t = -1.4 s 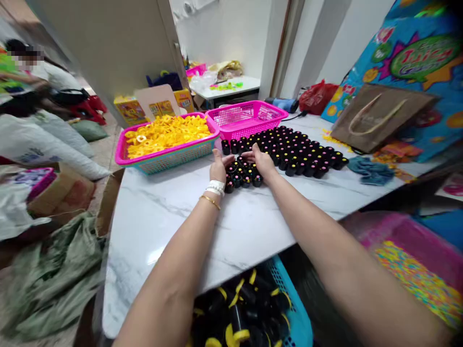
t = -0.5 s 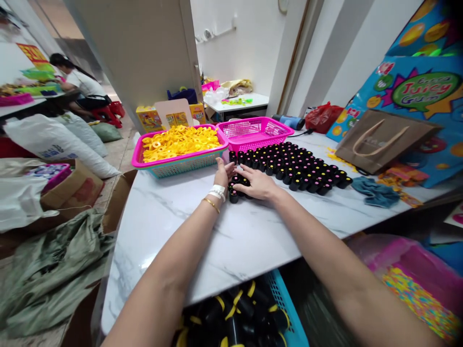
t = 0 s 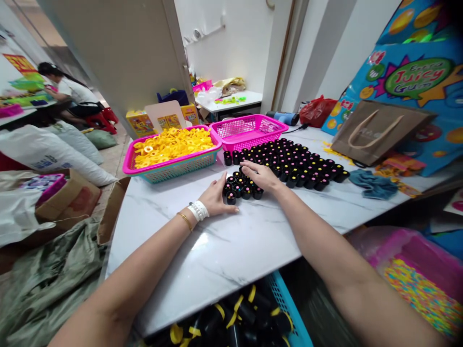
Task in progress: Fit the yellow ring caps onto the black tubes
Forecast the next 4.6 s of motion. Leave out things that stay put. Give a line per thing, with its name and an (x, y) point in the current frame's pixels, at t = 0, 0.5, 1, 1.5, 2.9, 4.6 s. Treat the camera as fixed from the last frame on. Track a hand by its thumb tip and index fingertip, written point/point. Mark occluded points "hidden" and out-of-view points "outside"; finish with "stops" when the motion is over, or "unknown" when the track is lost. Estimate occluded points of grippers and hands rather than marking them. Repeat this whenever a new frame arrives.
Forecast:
left hand: (239, 212)/(227, 170) (248, 204)/(231, 168) (248, 202)/(231, 167) (242, 204)/(231, 174) (237, 304)/(252, 291) outside/(220, 323)
right hand: (242, 168)/(240, 164) (230, 190)/(230, 170) (250, 158)/(239, 160) (281, 219)/(276, 199) outside/(219, 337) (390, 263)/(386, 262)

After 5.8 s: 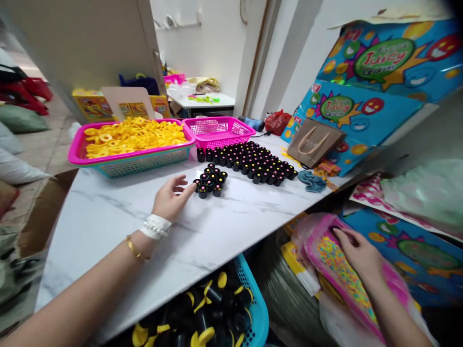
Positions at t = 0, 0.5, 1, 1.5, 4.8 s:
bunch of black tubes: (211, 180) (211, 180) (216, 182) (205, 208) (190, 227)
left hand: (197, 186)/(188, 180) (202, 170)/(192, 159) (229, 194)/(209, 168) (219, 218)/(201, 195) (139, 108)/(138, 126)
right hand: (332, 232)/(334, 233) (236, 173)/(230, 168) (209, 169)/(205, 169) (198, 193)/(195, 194) (135, 109)/(144, 121)

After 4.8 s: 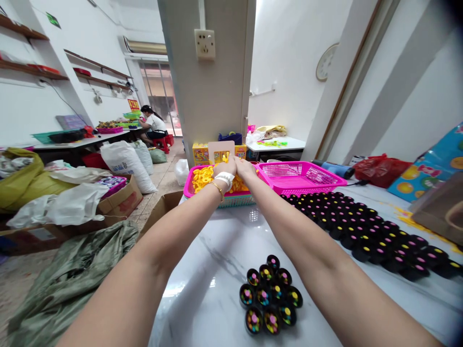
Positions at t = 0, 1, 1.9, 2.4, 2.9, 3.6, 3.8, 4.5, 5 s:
handful of yellow ring caps: (227, 160) (224, 245) stops
yellow ring cap: hidden hidden (181, 224) (181, 251) hidden outside outside outside outside
left hand: (237, 155)/(230, 167) (213, 216)/(216, 229) (184, 220)/(184, 222) (182, 256)/(178, 252) unknown
right hand: (234, 155)/(235, 163) (213, 215)/(217, 217) (241, 217)/(243, 222) outside unknown

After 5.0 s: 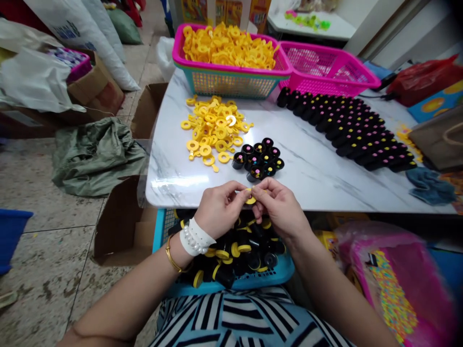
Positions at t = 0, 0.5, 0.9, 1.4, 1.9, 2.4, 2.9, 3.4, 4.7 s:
yellow ring cap: (250, 200) (249, 194) (248, 195) (250, 196) (248, 195) (264, 232) hidden hidden hidden
black tube: (248, 204) (244, 199) (243, 199) (244, 202) (243, 201) (256, 231) hidden hidden hidden
yellow ring cap: hidden hidden hidden hidden hidden hidden (218, 180) (227, 210) (236, 194)
black tube: hidden hidden hidden hidden hidden hidden (239, 156) (237, 157) (229, 196)
left hand: (251, 192)/(248, 196) (252, 202)/(251, 188) (253, 202)/(252, 190) (252, 203)/(252, 192) (251, 205)/(252, 200) (251, 229)/(258, 201) (227, 195)/(230, 193) (239, 163)/(237, 149) (237, 201)/(240, 192)
right hand: (251, 186)/(257, 193) (271, 188)/(264, 189) (269, 187)/(264, 187) (269, 194)/(265, 196) (244, 195)/(258, 197) (263, 224)/(264, 222) (251, 211)/(248, 209) (230, 211)/(221, 203) (237, 188)/(244, 191)

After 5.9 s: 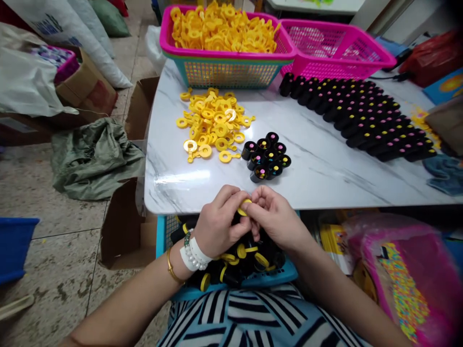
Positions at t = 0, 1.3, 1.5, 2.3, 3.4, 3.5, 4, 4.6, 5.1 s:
yellow ring cap: hidden (251, 202) (261, 207) (260, 198) (253, 196) (255, 195) (252, 195) (256, 199) (264, 232)
black tube: hidden hidden (251, 207) (249, 195) (247, 201) (248, 199) (251, 203) (249, 204) (253, 232)
left hand: (244, 214)/(251, 201) (244, 206)/(247, 205) (250, 208)/(259, 202) (250, 204)/(250, 192) (251, 205)/(249, 199) (252, 206)/(250, 199) (256, 199)/(253, 189) (260, 209)/(259, 196) (269, 240)/(262, 226)
right hand: (242, 202)/(252, 205) (265, 214)/(265, 197) (264, 207)/(258, 199) (265, 196)/(259, 187) (257, 189)/(262, 194) (255, 189)/(262, 195) (256, 188)/(261, 195) (259, 195)/(262, 195) (256, 236)/(263, 226)

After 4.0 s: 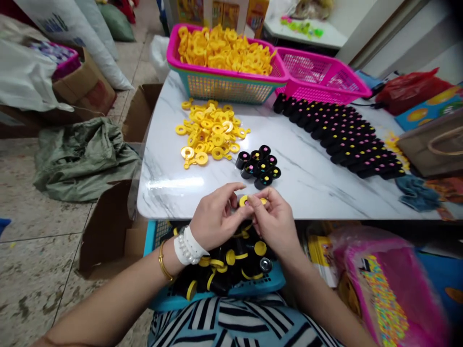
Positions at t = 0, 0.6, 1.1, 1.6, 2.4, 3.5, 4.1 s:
yellow ring cap: (245, 201) (249, 206) (255, 239) hidden hidden hidden hidden
black tube: (244, 209) (242, 211) (245, 239) hidden hidden hidden hidden
yellow ring cap: hidden hidden hidden hidden (238, 204) (255, 203) (252, 203)
left hand: (250, 206)/(247, 196) (253, 216)/(252, 203) (259, 247)/(254, 233) (207, 172)/(206, 164) (221, 178)/(223, 170) (249, 209)/(250, 196) (255, 212)/(250, 203)
right hand: (250, 195)/(254, 202) (252, 202)/(255, 203) (248, 243)/(255, 233) (253, 263)/(254, 254) (239, 212)/(230, 204) (260, 196)/(256, 199) (255, 193)/(263, 202)

